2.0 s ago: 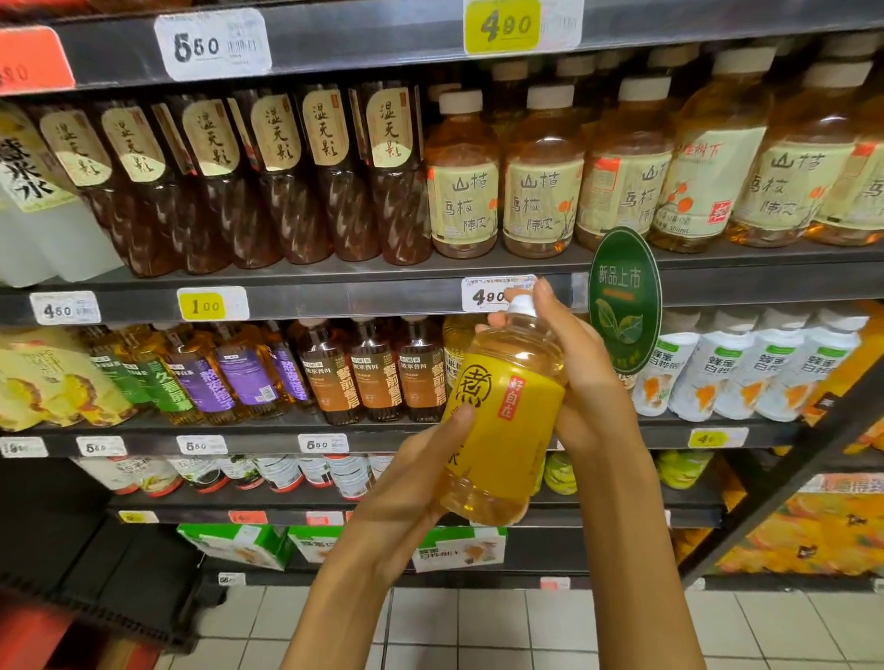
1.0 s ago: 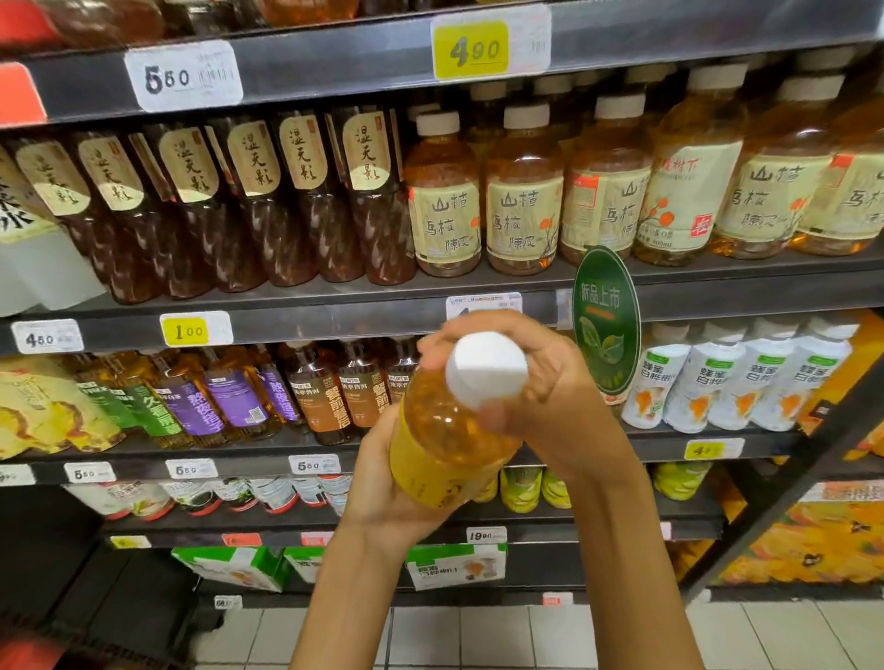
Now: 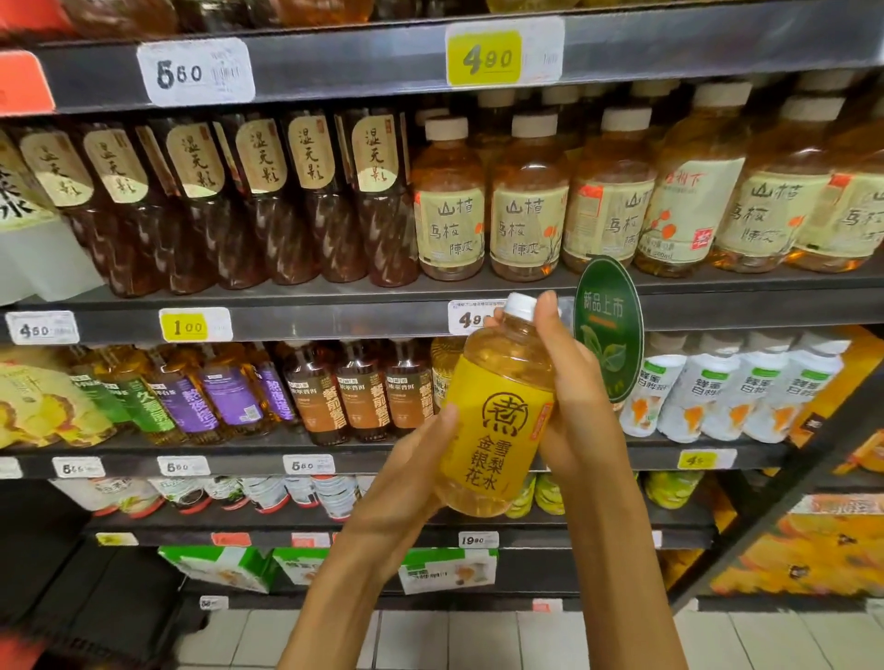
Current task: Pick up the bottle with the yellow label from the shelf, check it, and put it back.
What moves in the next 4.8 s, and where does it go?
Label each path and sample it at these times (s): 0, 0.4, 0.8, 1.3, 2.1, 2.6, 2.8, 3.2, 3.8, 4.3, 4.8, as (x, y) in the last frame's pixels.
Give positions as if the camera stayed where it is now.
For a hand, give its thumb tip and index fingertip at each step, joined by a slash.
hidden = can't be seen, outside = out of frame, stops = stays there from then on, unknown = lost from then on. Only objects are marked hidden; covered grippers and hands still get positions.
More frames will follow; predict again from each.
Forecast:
yellow-label drink bottle with white cap: (497, 410) (476, 418) (479, 423) (477, 427) (480, 415) (484, 423) (483, 405) (474, 413) (465, 404) (456, 412) (439, 412)
left hand: (467, 400)/(502, 408) (446, 420)/(492, 403) (484, 488)/(505, 440) (465, 454)/(494, 432) (493, 491)/(483, 429) (492, 503)/(516, 449) (499, 476)/(492, 422) (476, 486)/(496, 437) (485, 498)/(471, 419) (442, 503)/(475, 440) (450, 512)/(451, 425)
right hand: (535, 296)/(479, 322) (508, 317)/(470, 310) (489, 328)/(465, 326) (498, 331)/(470, 316) (488, 334)/(487, 298) (497, 327)/(469, 309) (492, 328)/(496, 285) (484, 345)/(486, 294) (461, 348)/(480, 273) (461, 342)/(473, 270) (427, 352)/(458, 273)

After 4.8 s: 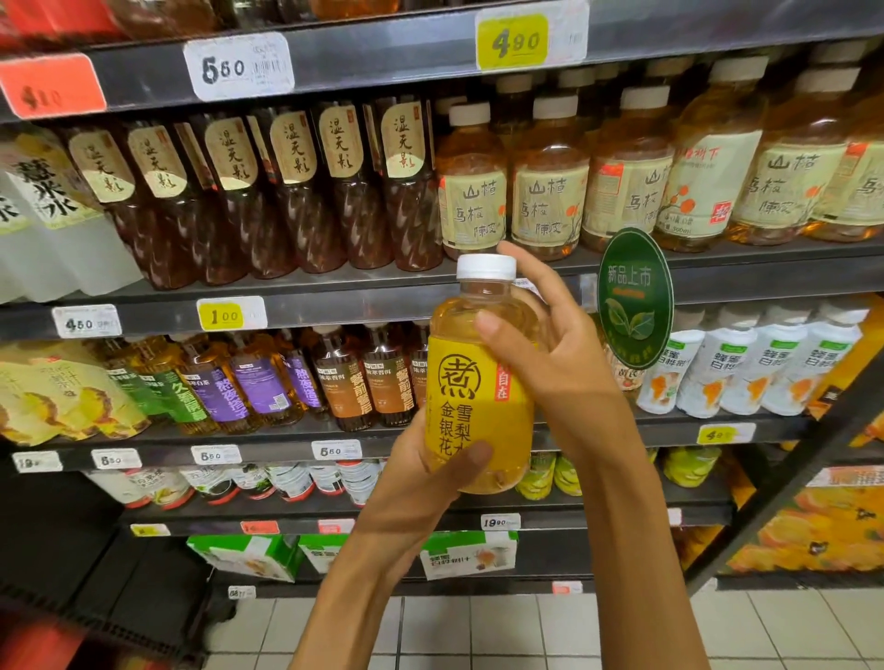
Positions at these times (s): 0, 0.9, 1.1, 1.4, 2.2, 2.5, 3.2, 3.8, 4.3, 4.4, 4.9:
yellow-label drink bottle with white cap: (482, 377) (481, 384) (494, 396) (502, 395) (516, 368) (518, 346) (509, 337) (521, 351) (504, 348) (500, 346) (461, 305)
left hand: (504, 461)/(487, 394) (498, 466)/(485, 401) (500, 479)/(509, 428) (504, 459)/(504, 410) (476, 396)/(535, 403) (504, 403)/(505, 380) (512, 405)/(528, 371) (463, 364)/(511, 356) (503, 398)/(486, 361) (476, 375)/(488, 352) (424, 312)/(466, 314)
right hand: (472, 319)/(493, 247) (466, 330)/(489, 257) (503, 311)/(483, 279) (496, 313)/(490, 282) (552, 284)/(518, 257) (519, 291)/(521, 250) (554, 273)/(525, 249) (545, 279)/(520, 257) (497, 294)/(502, 265) (496, 290)/(493, 261) (456, 233)/(462, 213)

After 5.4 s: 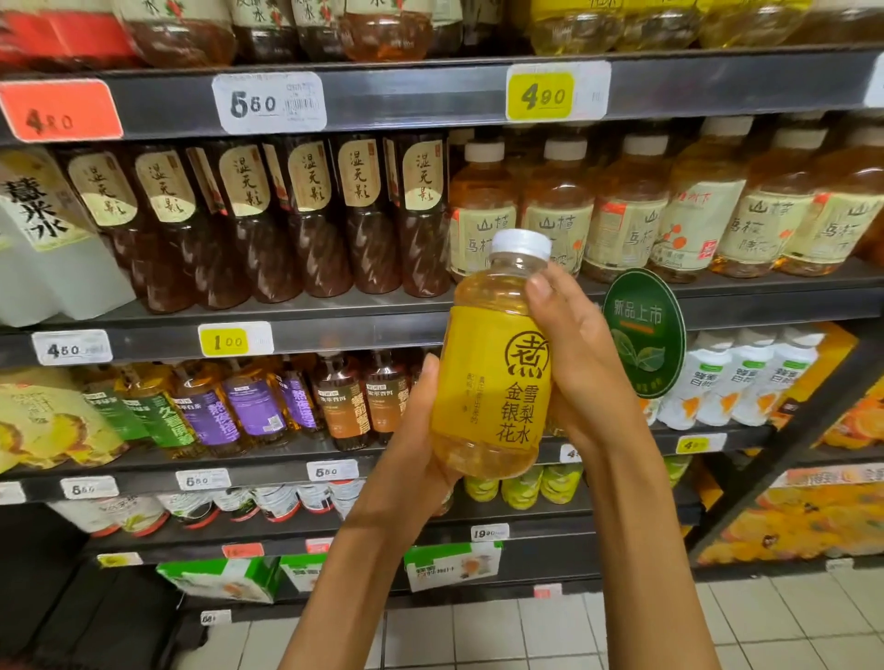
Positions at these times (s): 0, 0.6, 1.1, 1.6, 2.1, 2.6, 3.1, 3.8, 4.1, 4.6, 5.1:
yellow-label drink bottle with white cap: (497, 359) (519, 373) (526, 385) (506, 386) (527, 385) (498, 388) (506, 386) (503, 386) (501, 373) (498, 385) (488, 388)
left hand: (452, 356)/(501, 355) (463, 372)/(517, 369) (472, 384)/(524, 392) (457, 381)/(515, 378) (463, 391)/(527, 391) (484, 417)/(486, 384) (451, 382)/(512, 376) (449, 374)/(505, 379) (451, 373)/(493, 370) (449, 388)/(502, 392) (451, 370)/(495, 353)
right hand: (520, 279)/(506, 252) (542, 294)/(524, 267) (540, 290)/(522, 280) (526, 285)/(499, 288) (553, 284)/(509, 282) (507, 309)/(500, 294) (529, 288)/(504, 284) (527, 287)/(502, 277) (529, 275)/(508, 273) (512, 315)/(506, 275) (481, 394)/(479, 307)

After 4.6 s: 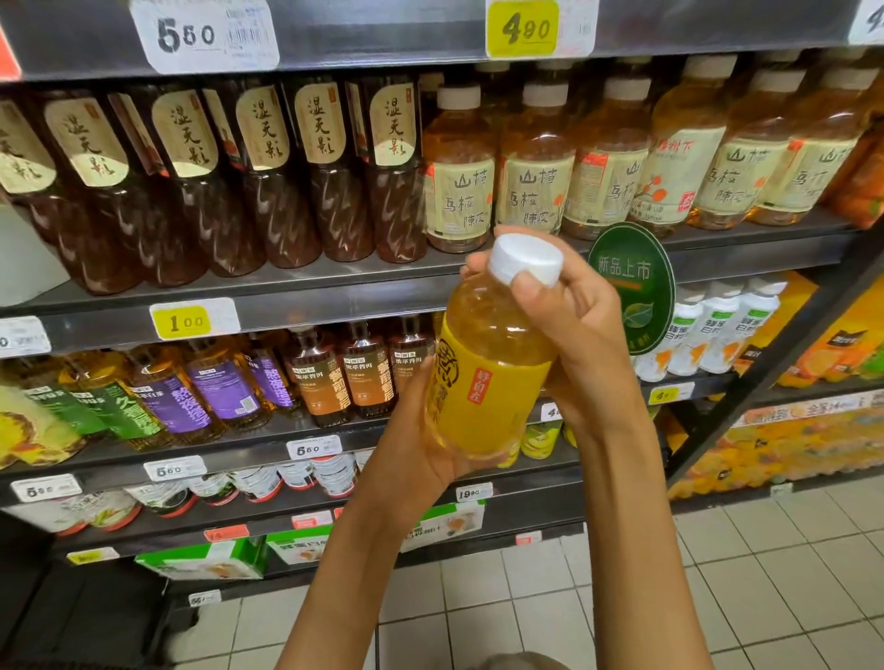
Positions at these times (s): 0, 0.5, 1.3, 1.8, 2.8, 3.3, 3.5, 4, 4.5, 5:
yellow-label drink bottle with white cap: (490, 352) (481, 356) (486, 348) (509, 359) (504, 381) (513, 376) (510, 373) (505, 366) (508, 325) (508, 333)
left hand: (438, 358)/(491, 358) (438, 339)/(483, 318) (429, 341)/(476, 335) (463, 346)/(493, 356) (481, 362)/(515, 357) (459, 354)/(550, 376) unknown
right hand: (508, 277)/(497, 234) (480, 364)/(473, 269) (525, 228)/(489, 237) (553, 242)/(510, 260) (525, 252)/(488, 283) unknown

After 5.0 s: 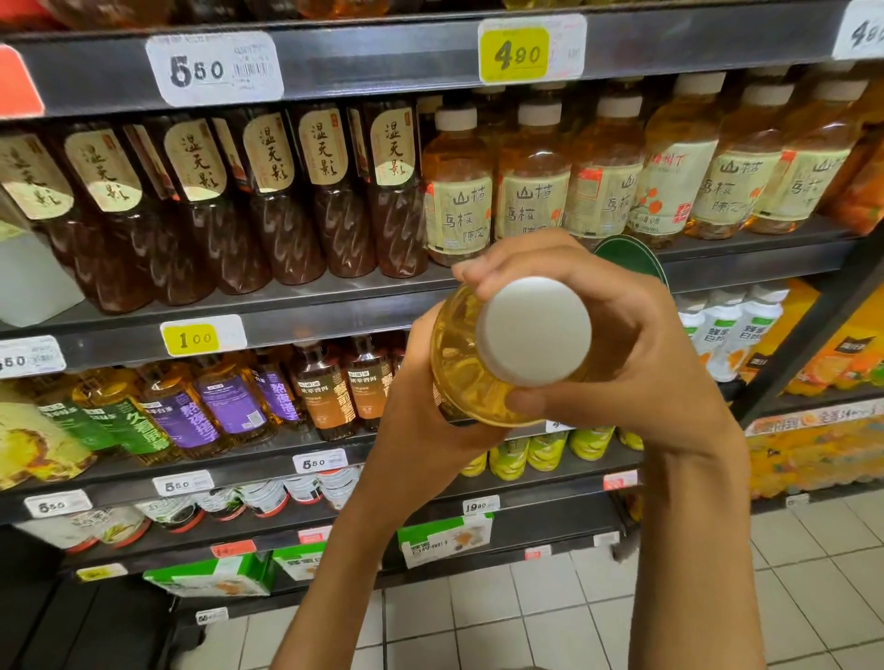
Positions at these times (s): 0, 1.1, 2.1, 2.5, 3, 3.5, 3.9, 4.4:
yellow-label drink bottle with white cap: (503, 345) (508, 373) (490, 364) (484, 359) (498, 352) (488, 260) (508, 2) outside
left hand: (539, 406)/(480, 307) (457, 407)/(502, 366) (428, 328)/(498, 333) (433, 338)/(538, 360) (468, 342)/(546, 362) (492, 308)/(499, 271) (513, 67)/outside outside
right hand: (491, 376)/(477, 272) (547, 224)/(470, 245) (501, 209)/(468, 251) (472, 214)/(438, 240) (484, 226)/(456, 257) (518, 104)/(476, 119) outside outside

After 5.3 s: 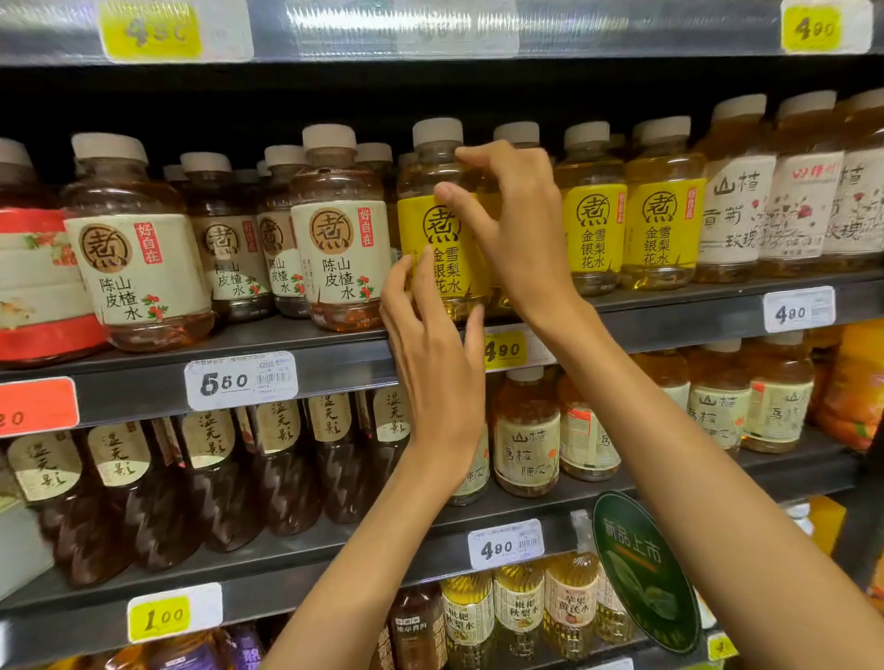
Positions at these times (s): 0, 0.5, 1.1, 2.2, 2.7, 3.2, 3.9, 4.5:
yellow-label drink bottle with white cap: (514, 200) (514, 200) (534, 214) (675, 489) (556, 642) outside outside outside
left hand: (472, 305)/(417, 250) (442, 298)/(419, 243) (477, 314)/(471, 265) (685, 576)/(613, 476) (468, 592)/(541, 557) (489, 640)/outside (657, 627)/(729, 606) (706, 621)/(778, 620)
right hand: (441, 185)/(462, 158) (488, 154)/(521, 116) (487, 188)/(539, 152) (628, 313)/(555, 329) (557, 423)/(502, 468) (527, 469)/(491, 514) (700, 481)/(695, 546) (747, 459)/(692, 497)

